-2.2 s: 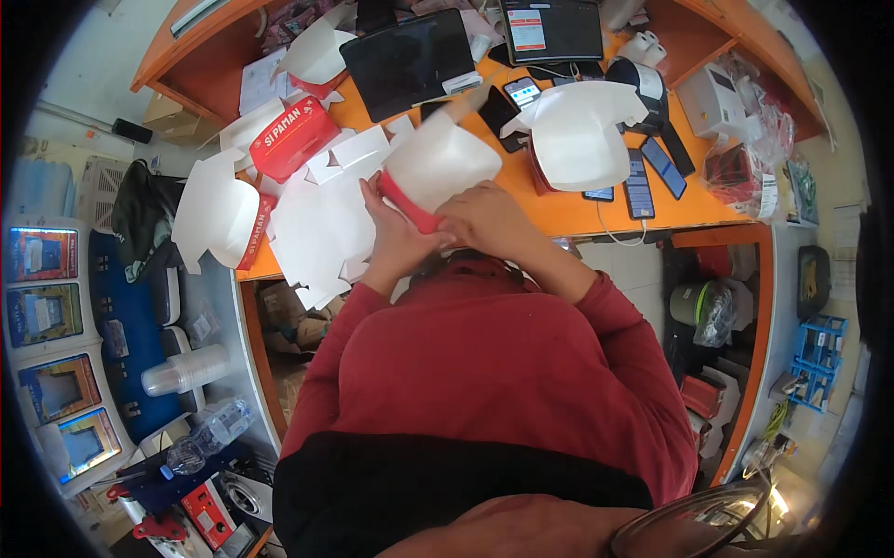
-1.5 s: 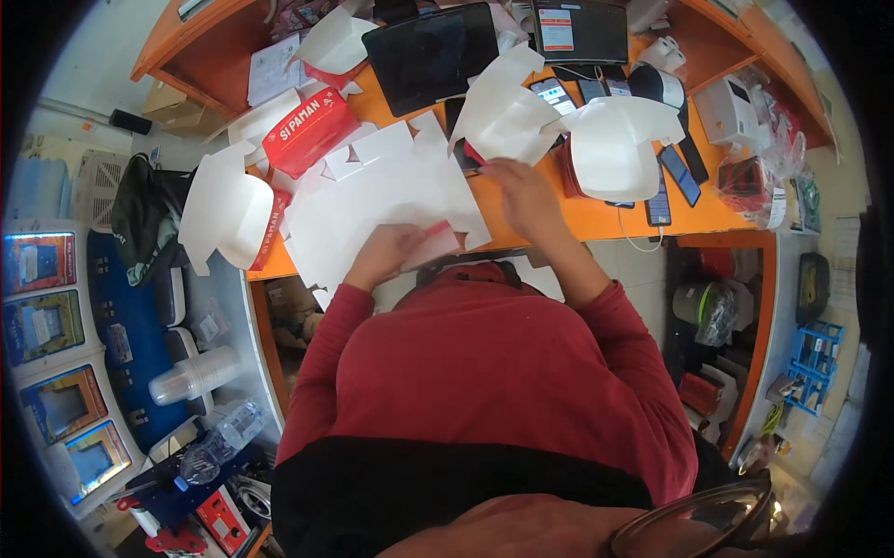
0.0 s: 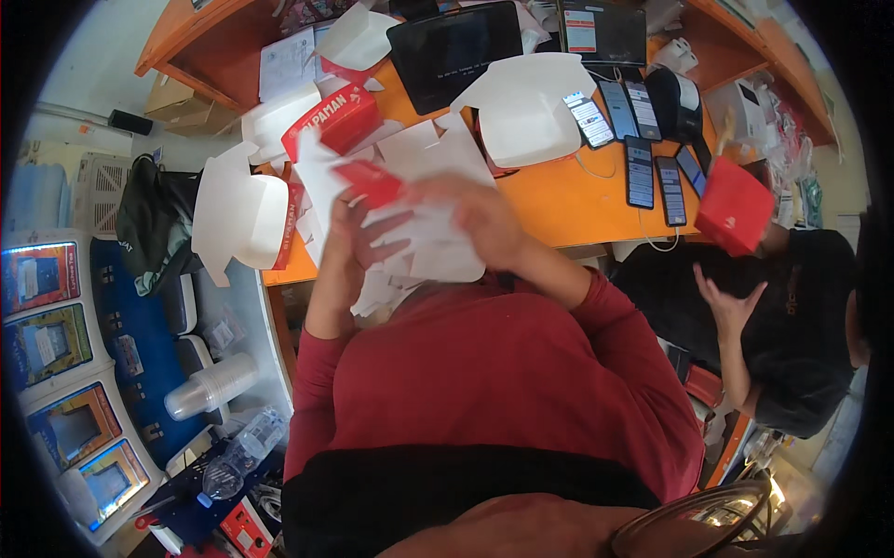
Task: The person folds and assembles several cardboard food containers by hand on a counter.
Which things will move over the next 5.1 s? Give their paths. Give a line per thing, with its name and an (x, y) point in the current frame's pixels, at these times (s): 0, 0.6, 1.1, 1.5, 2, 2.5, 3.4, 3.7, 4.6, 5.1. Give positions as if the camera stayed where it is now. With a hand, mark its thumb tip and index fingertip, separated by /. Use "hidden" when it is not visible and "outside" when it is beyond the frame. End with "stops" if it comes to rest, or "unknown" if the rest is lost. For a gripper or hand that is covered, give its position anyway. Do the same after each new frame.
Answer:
red and white cardboard food box: (374, 202) (413, 193) (443, 230) (418, 241) (415, 257) (414, 244) (433, 278) (450, 235) (524, 173) (566, 134)
left hand: (343, 210)/(382, 191) (446, 194)/(469, 196) (430, 251)/(439, 248) (429, 272)/(438, 266) (435, 289)/(439, 267) (346, 224)/(327, 198) (383, 261)/(378, 261) (377, 266)/(379, 240) (489, 263)/(439, 176) (579, 217)/(516, 113)
right hand: (448, 220)/(417, 198) (476, 215)/(468, 179) (474, 197)/(469, 168) (445, 231)/(443, 223) (442, 266)/(437, 254) (472, 226)/(471, 188) (477, 269)/(475, 215) (506, 215)/(504, 183) (593, 271)/(609, 166) (611, 216)/(651, 159)

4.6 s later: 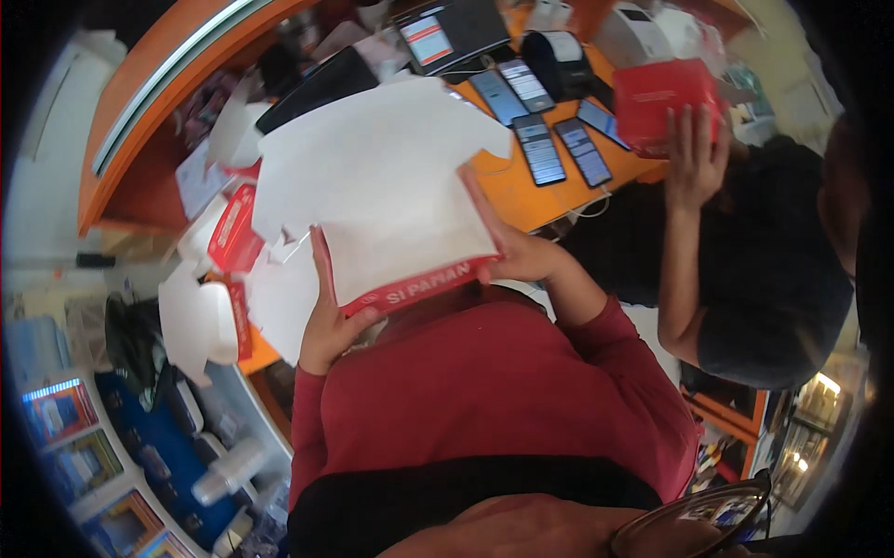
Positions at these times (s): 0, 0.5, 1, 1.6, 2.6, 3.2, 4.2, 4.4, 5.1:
red and white cardboard food box: (392, 149) (392, 149) (392, 149) (412, 166) (412, 144) stops
red and white cardboard food box: (398, 209) (431, 153) (528, 121) (527, 128) stops
red and white cardboard food box: (284, 300) (284, 300) (284, 300) (284, 300) (317, 266) (285, 297) (256, 350) (256, 352) (207, 322)
left hand: (380, 309)/(326, 243) (457, 232)/(358, 164) (405, 286)/(372, 240) (387, 315)/(378, 299) (364, 307)/(365, 302) (308, 309)/(316, 307) (317, 366)/(325, 364) (283, 346)/(294, 332) (268, 303)/(287, 295)
right hand: (474, 284)/(469, 169) (484, 219)/(506, 142) (505, 175)/(507, 154) (412, 130)/(408, 118) (448, 60)/(444, 54) (340, 293)/(332, 278) (316, 232)/(307, 217) (305, 254)/(293, 247) (310, 320)/(275, 305)

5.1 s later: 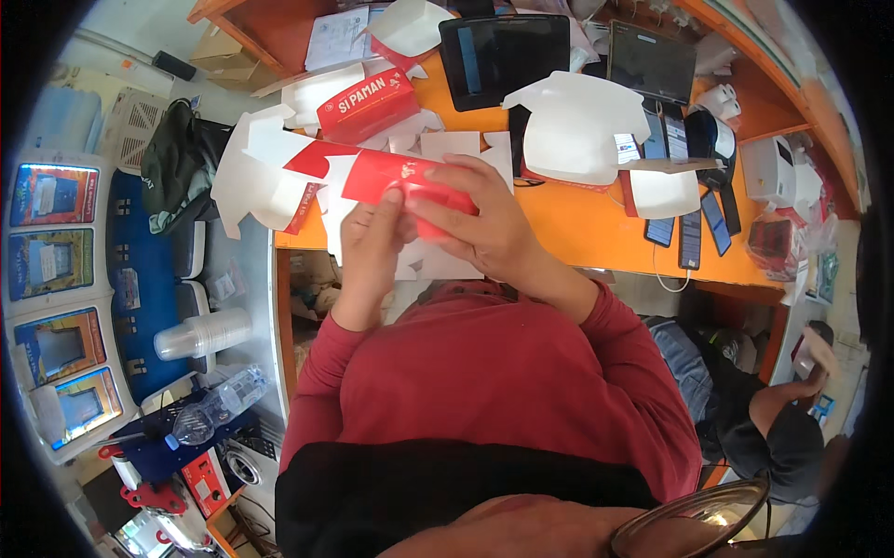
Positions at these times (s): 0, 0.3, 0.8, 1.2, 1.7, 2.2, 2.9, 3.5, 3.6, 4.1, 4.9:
red and white cardboard food box: (366, 179) (360, 183) (414, 201) (408, 192) (397, 184) (427, 208) (416, 250) (401, 240) (404, 230) (416, 235) (408, 242)
left hand: (388, 195)/(411, 199) (424, 209)/(446, 208) (436, 251)/(441, 238) (427, 240)/(430, 227) (414, 223)/(414, 213) (422, 245)/(429, 227) (439, 294)/(453, 261) (425, 290)/(444, 264) (415, 274)/(443, 255) (425, 278)/(456, 266) (430, 271)/(448, 238)
right hand: (431, 238)/(413, 203) (446, 216)/(434, 175) (453, 234)/(443, 219) (435, 238)/(436, 226) (427, 254)/(430, 247) (455, 211)/(454, 192) (449, 261)/(443, 263) (437, 260)/(435, 257) (439, 252)/(437, 249) (459, 245)/(456, 246) (452, 241)/(452, 220)

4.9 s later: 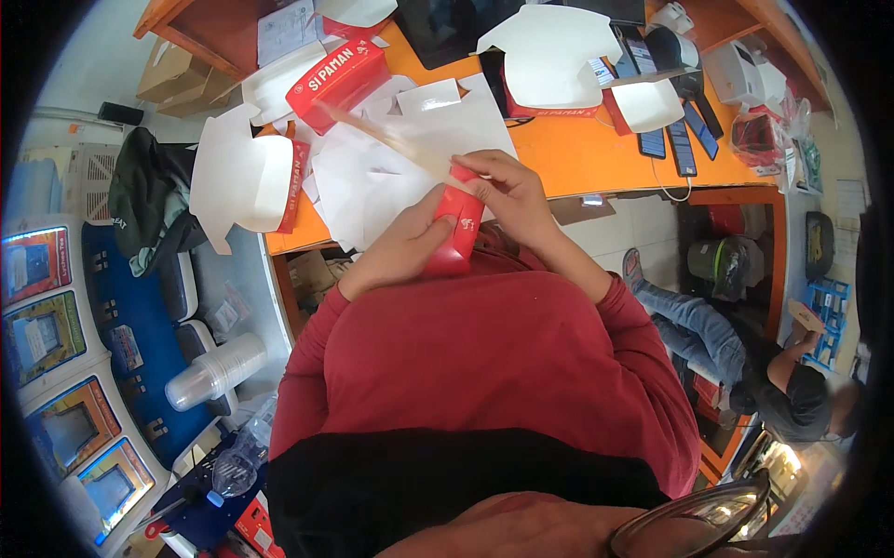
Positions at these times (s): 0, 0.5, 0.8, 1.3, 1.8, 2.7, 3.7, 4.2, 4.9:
red and white cardboard food box: (419, 198) (404, 210) (383, 208) (414, 203) (427, 216) (442, 183) (452, 108) (514, 173) (700, 141)
left hand: (452, 220)/(459, 185) (451, 214)/(453, 181) (441, 201)/(437, 178) (360, 195)/(363, 196) (380, 218)/(375, 229) (354, 183)/(368, 156) (451, 214)/(348, 117) (458, 169)/(463, 135) (529, 151)/(541, 120)
right hand: (467, 183)/(461, 162) (468, 180)/(467, 161) (462, 183)/(472, 146) (493, 197)/(492, 156) (492, 216)/(499, 173) (523, 163)/(507, 148) (522, 166)/(543, 107) (484, 204)/(476, 203) (583, 204)/(578, 188)

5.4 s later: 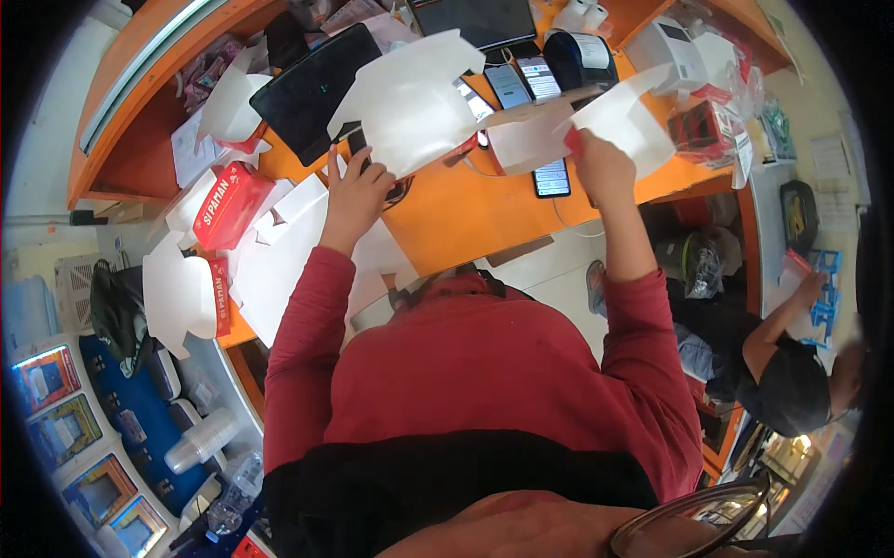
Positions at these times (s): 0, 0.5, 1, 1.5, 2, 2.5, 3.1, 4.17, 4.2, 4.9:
red and white cardboard food box: (411, 112) (456, 116) (480, 162) (495, 113) (540, 92) (533, 89) (583, 97) hidden hidden hidden
red and white cardboard food box: (531, 138) (551, 122) (591, 88) hidden hidden hidden hidden (486, 125) stops
red and white cardboard food box: (624, 128) (645, 149) (645, 149) (645, 149) (635, 146) (670, 93) (521, 59) (529, 72) stops
red and white cardboard food box: (286, 265) (286, 265) (286, 265) (286, 265) (286, 265) (286, 265) (286, 265) (319, 253) (321, 255) (310, 276)
left hand: (383, 184)/(388, 180) (457, 185)/(467, 179) (467, 228)/(480, 224) (479, 221)/(503, 219) (487, 127)/(488, 128) (498, 137)/(505, 131) (416, 243)/(410, 226) (312, 274)/(321, 273) (313, 275)/(323, 274) (312, 303)/(322, 307)
right hand: (579, 152)/(584, 143) (548, 156)/(551, 144) (571, 138)/(569, 131) (535, 138)/(534, 119) (582, 160)/(593, 148) (633, 115)/(636, 107) (492, 109)/(497, 96) (371, 264)/(365, 245) (364, 263)/(361, 246) (328, 211)/(335, 183)

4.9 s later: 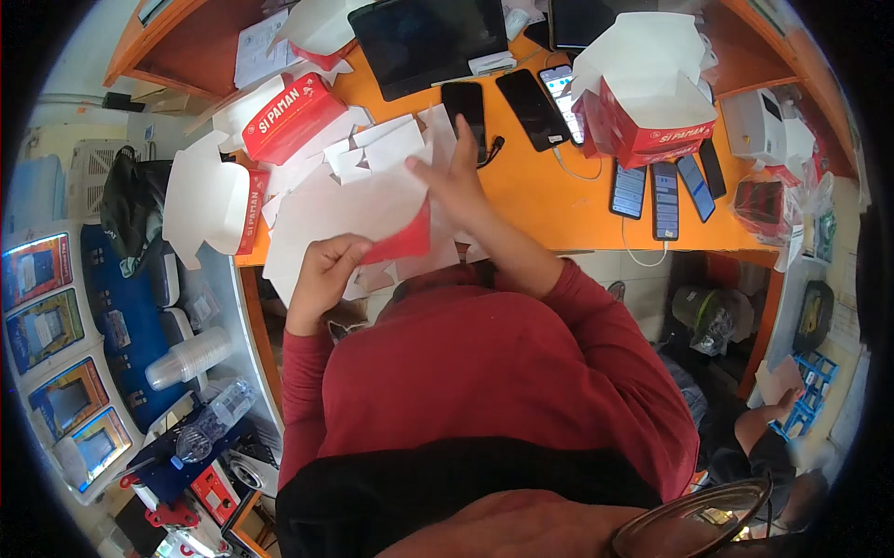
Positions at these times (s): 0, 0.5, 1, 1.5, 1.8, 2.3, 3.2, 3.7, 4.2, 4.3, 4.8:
red and white cardboard food box: (363, 216) (334, 238) (339, 223) (410, 181) (445, 193) (444, 195) (484, 222) (508, 251) (491, 249) (486, 240) (426, 293)
left hand: (364, 248)/(372, 253) (274, 241)/(295, 219) (341, 244)/(356, 232) (403, 248)/(412, 237) (426, 271)/(428, 264) (436, 270)/(438, 257) (355, 258)/(340, 246) (422, 265)/(414, 280) (416, 259)/(420, 270) (398, 253)/(408, 254) (340, 282)/(367, 254)
right hand: (413, 156)/(427, 129) (373, 330)/(331, 304) (381, 271)/(361, 241) (445, 222)/(440, 175) (468, 213)/(462, 193) (462, 232)/(461, 234) (498, 229)/(481, 176) (508, 244)/(494, 195) (505, 229)/(499, 187) (511, 212)/(502, 175) (499, 224)/(466, 214)

